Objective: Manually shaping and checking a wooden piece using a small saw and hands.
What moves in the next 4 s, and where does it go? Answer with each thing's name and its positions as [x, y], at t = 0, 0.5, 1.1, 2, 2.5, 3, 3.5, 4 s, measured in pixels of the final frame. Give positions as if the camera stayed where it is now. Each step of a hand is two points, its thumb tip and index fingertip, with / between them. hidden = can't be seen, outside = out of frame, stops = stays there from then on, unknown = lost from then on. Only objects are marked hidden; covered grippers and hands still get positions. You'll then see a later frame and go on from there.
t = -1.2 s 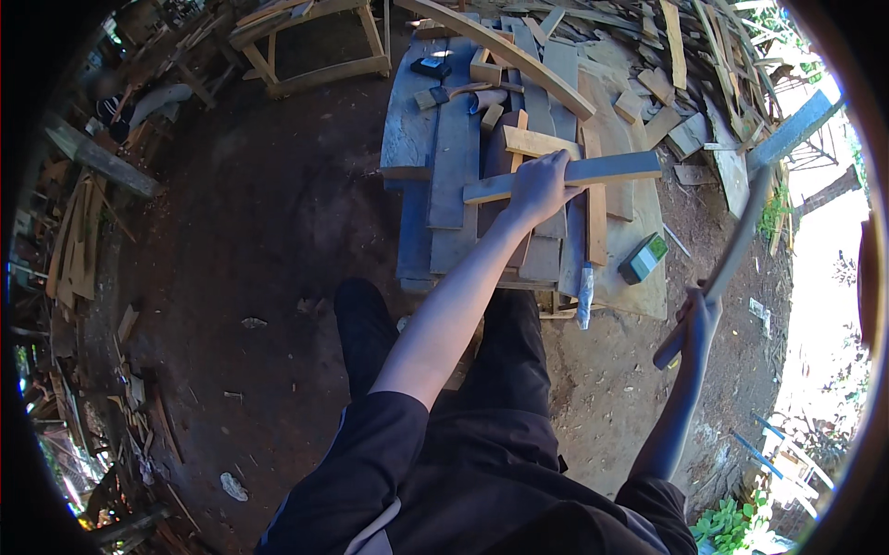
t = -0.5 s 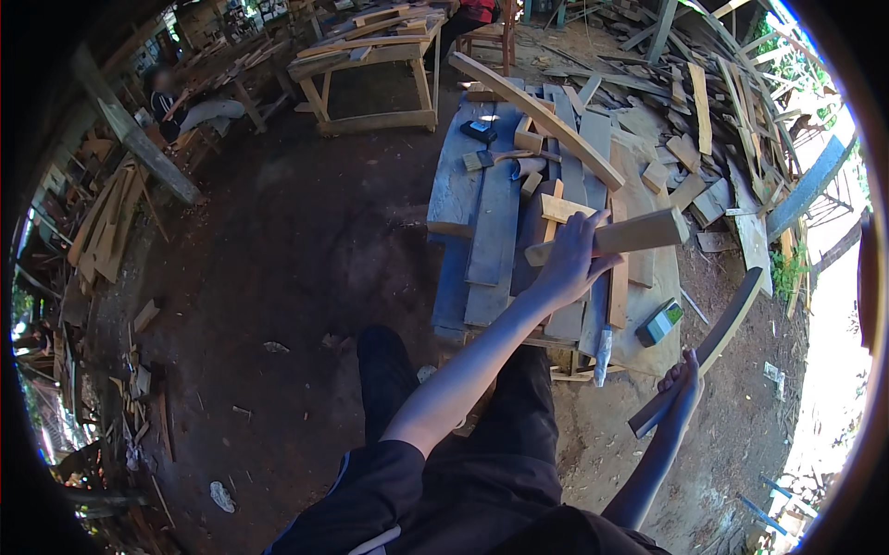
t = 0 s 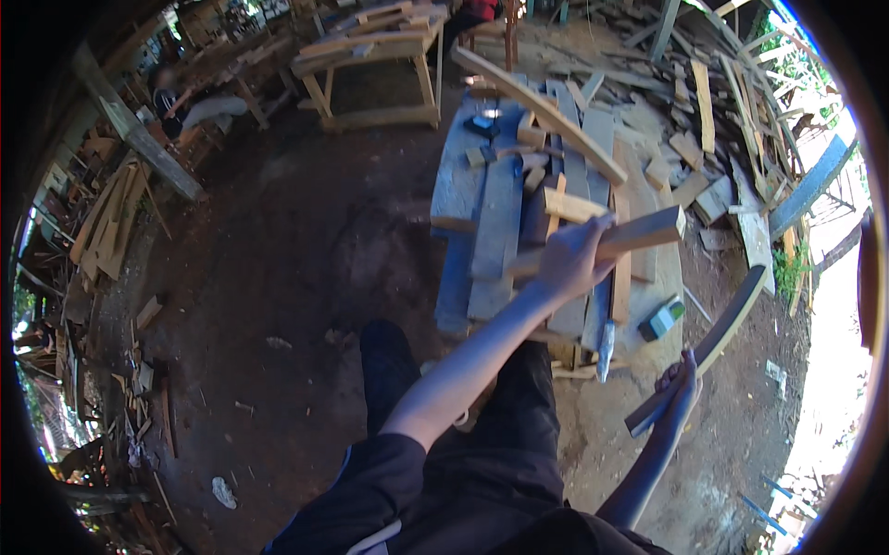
straight wooden slat: [600, 244] [598, 253] [595, 264] [589, 266] [599, 286] [595, 274] [599, 265] [595, 280]
curved wooden slat: [708, 350] [708, 340] [727, 355] [696, 340] [677, 368] [688, 340] [742, 365] [684, 332]
left hand: [621, 253]/[611, 218] [623, 262]/[618, 239] [620, 273]/[614, 250] [614, 276]/[608, 253] [616, 300]/[616, 279] [616, 286]/[611, 265] [622, 273]/[614, 251] [610, 293]/[608, 276]
right hand: [691, 348]/[682, 364] [677, 358]/[681, 353] [711, 346]/[707, 348] [662, 363]/[665, 362] [658, 366]/[655, 369] [667, 375]/[673, 369] [725, 353]/[722, 354] [657, 350]/[659, 357]

